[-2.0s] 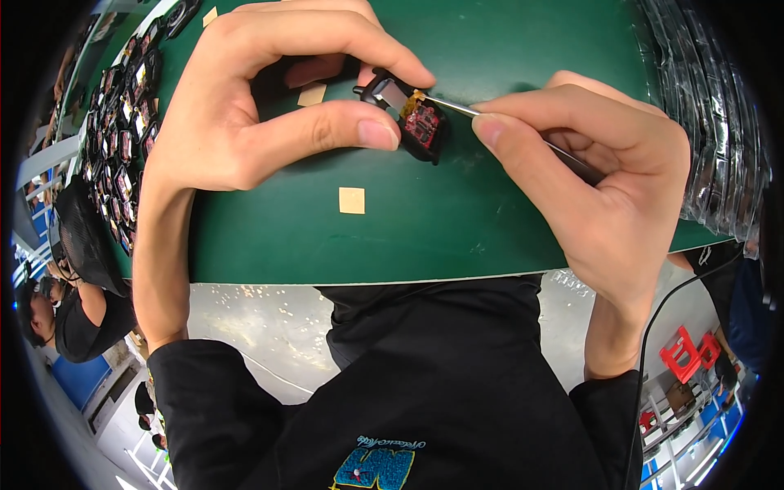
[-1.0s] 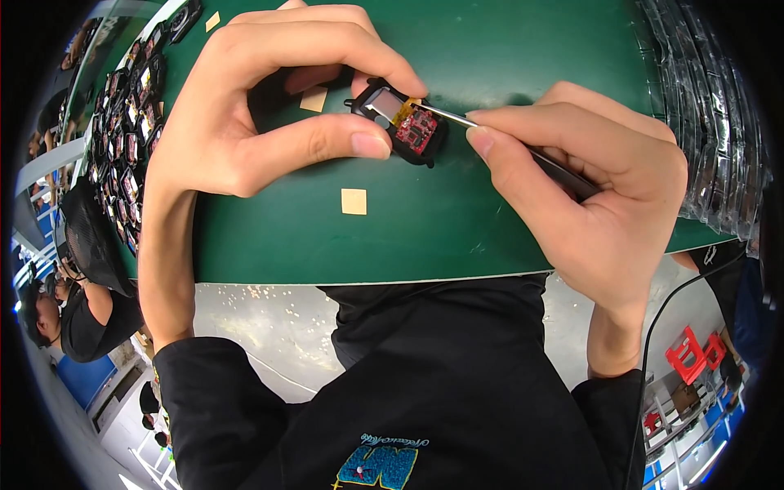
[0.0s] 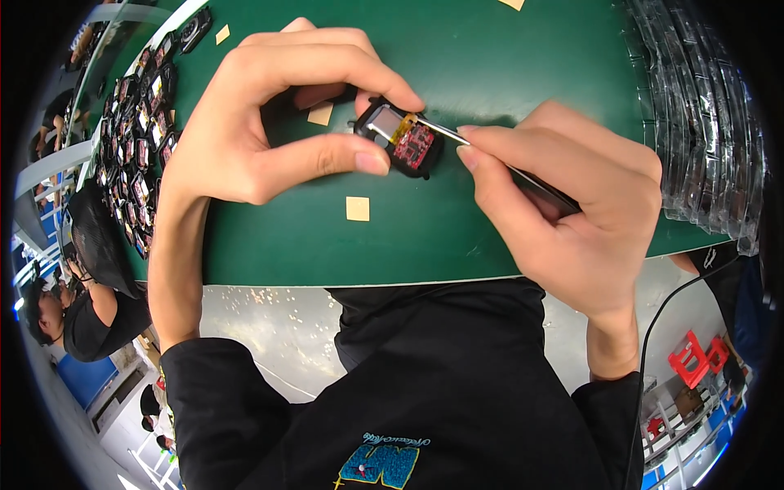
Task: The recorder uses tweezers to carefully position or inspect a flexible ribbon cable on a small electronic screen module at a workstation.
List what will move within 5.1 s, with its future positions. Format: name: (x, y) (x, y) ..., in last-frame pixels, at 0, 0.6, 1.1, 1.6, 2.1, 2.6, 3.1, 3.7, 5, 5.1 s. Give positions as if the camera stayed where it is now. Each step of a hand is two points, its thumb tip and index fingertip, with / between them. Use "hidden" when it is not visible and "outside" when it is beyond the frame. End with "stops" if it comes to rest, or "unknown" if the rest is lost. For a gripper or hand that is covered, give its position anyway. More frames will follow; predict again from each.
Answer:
metal tweezers: (492, 159) (466, 154) (462, 130) (464, 126) (459, 120) (471, 130) (464, 123) (526, 88) (512, 136) (512, 133)
black module with red circuit board: (399, 137) (406, 146) (418, 135) (423, 130) (429, 120) (429, 115) (426, 114) (421, 104) hidden hidden
left hand: (365, 187)/(397, 101) (363, 198)/(393, 102) (372, 185)/(405, 91) (377, 172)/(414, 86) (388, 159)/(420, 88) (396, 158)/(420, 85) (396, 153)/(419, 83) (397, 146)/(420, 76) outside outside
right hand: (488, 152)/(473, 135) (492, 174)/(487, 139) (489, 149)/(478, 126) (492, 145)/(480, 124) (486, 149)/(485, 136) (486, 142)/(478, 125) (485, 148)/(481, 139) (527, 100)/(527, 90) (495, 127)/(496, 100) (495, 128)/(496, 102)

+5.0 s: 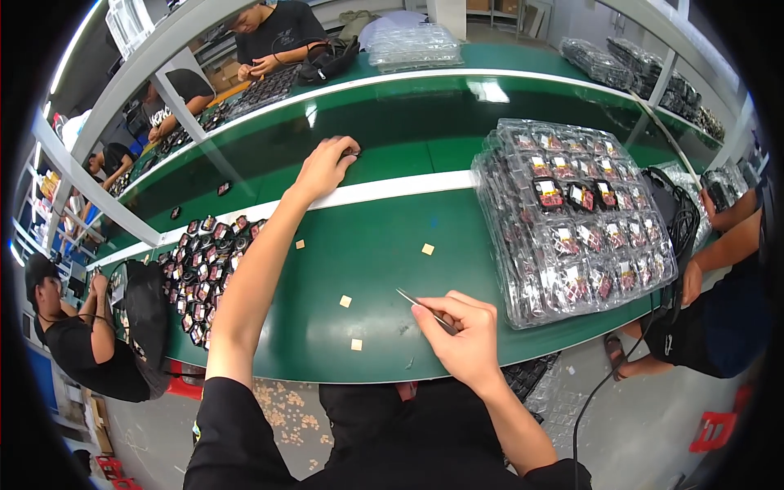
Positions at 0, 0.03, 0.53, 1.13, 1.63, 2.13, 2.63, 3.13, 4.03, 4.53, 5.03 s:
black module with red circuit board: (350, 152) (351, 151) (382, 283) (384, 295) stops
left hand: (352, 160)/(355, 148) (353, 158)/(355, 146) (383, 312)/(393, 260) (375, 319)/(387, 280) (374, 327)/(387, 284) (375, 323)/(386, 281) (366, 330)/(383, 285) (367, 330)/(382, 288) (366, 325)/(381, 289) (368, 326)/(380, 291) (371, 319)/(382, 284)

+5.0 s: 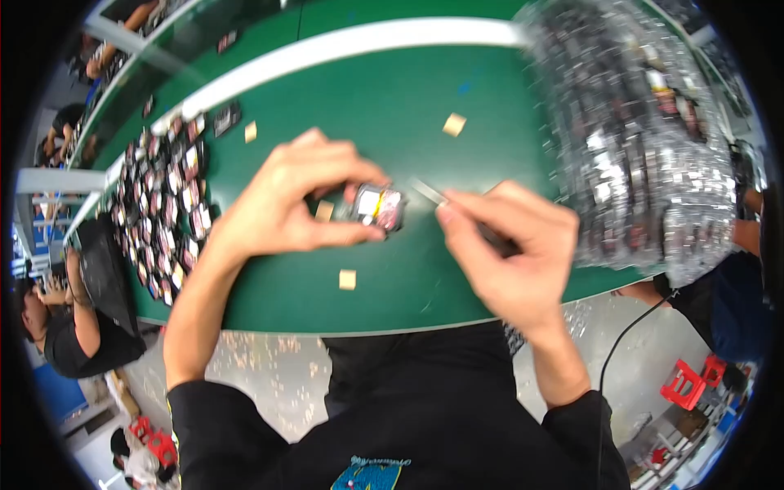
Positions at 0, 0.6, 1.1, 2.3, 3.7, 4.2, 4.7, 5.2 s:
metal tweezers: (451, 208) (445, 209) (452, 218) (448, 217) (439, 225) (438, 226) (438, 228) (447, 226)
black module with red circuit board: (379, 207) (659, 39) (669, 65) stops
black module with red circuit board: hidden hidden hidden (375, 186) (378, 217) stops
left hand: (365, 236)/(379, 182) (653, 60)/(652, 31) outside (358, 216)/(375, 158) (351, 250)/(372, 188) (349, 250)/(375, 190) (345, 250)/(369, 199) (351, 250)/(385, 198)
right hand: (452, 213)/(454, 195) (436, 207)/(437, 190) (439, 216)/(441, 197) (445, 221)/(447, 201) (439, 226)/(428, 211) unknown

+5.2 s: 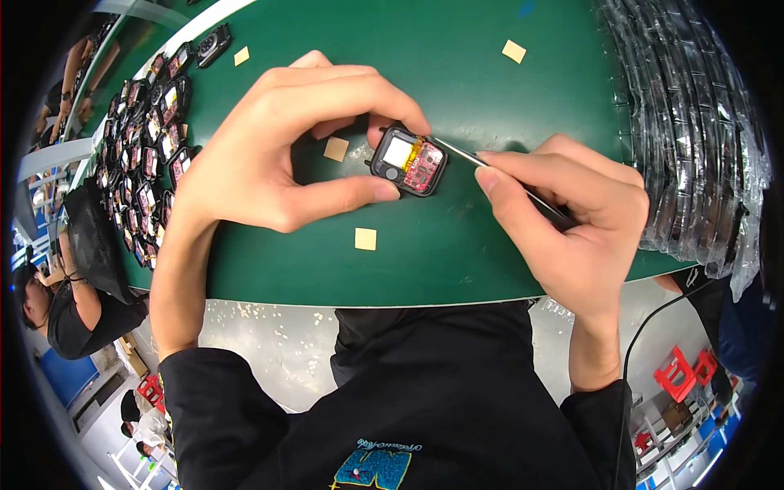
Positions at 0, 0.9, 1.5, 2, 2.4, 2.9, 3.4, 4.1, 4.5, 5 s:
metal tweezers: (497, 174) (507, 158) (488, 154) (505, 164) (496, 177) (509, 153) (504, 157) (508, 158) (494, 175) (491, 172)
black module with red circuit board: (409, 160) (386, 106) hidden hidden hidden hidden hidden hidden hidden hidden
black module with red circuit board: hidden hidden hidden hidden outside (390, 102) (407, 111) (410, 144) (418, 154) (418, 156)
left hand: (368, 197)/(419, 130) (371, 148)/(383, 74) unknown
right hand: (493, 177)/(486, 158) (497, 155)/(498, 137) (472, 155)/(474, 131) (491, 158)/(492, 130) (482, 174)/(486, 149) (503, 155)/(512, 132) (499, 156)/(503, 130) (499, 157)/(503, 130) (488, 176)/(483, 155) (488, 170)/(478, 150)

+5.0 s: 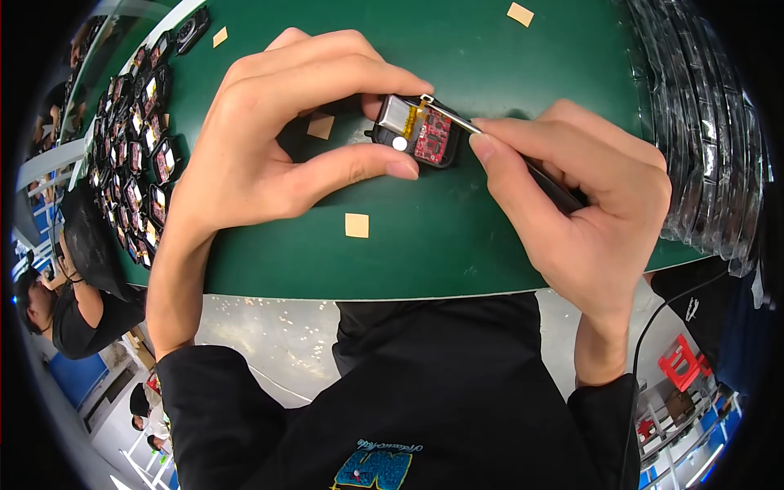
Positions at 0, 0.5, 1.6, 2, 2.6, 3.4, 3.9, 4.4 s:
metal tweezers: (500, 147) (500, 150) (497, 157) (494, 157) (491, 157) (498, 163) (496, 162) hidden
black module with red circuit board: (416, 130) (417, 121) (403, 141) stops
left hand: (390, 185)/(414, 91) (383, 171)/(407, 82) (365, 192)/(401, 100) (362, 192)/(402, 107) (362, 191)/(394, 109) (367, 192)/(397, 112) (366, 196)/(396, 112) (356, 188)/(397, 108)
right hand: (496, 145)/(484, 122) (493, 146)/(488, 117) (493, 162)/(480, 142) (491, 162)/(481, 145) (483, 163)/(474, 143) (491, 162)/(479, 143) (491, 162)/(479, 142) unknown

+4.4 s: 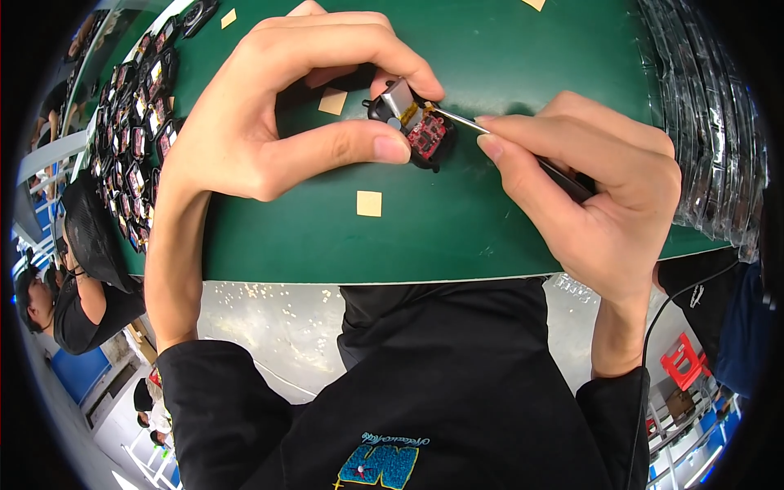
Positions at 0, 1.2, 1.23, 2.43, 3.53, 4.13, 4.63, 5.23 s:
metal tweezers: hidden (502, 144) (503, 145) (470, 130) (533, 118) (519, 107) (519, 115) (517, 101)
black module with red circuit board: (413, 124) (410, 125) (410, 125) (416, 133) (429, 120) (443, 106) (443, 111) (449, 98)
left hand: (369, 166)/(410, 87) (373, 174)/(400, 92) (372, 175)/(402, 93) (388, 200)/(400, 91) (384, 136)/(428, 86) (401, 107)/(430, 76) (409, 106)/(434, 83) (426, 99)/(458, 62)

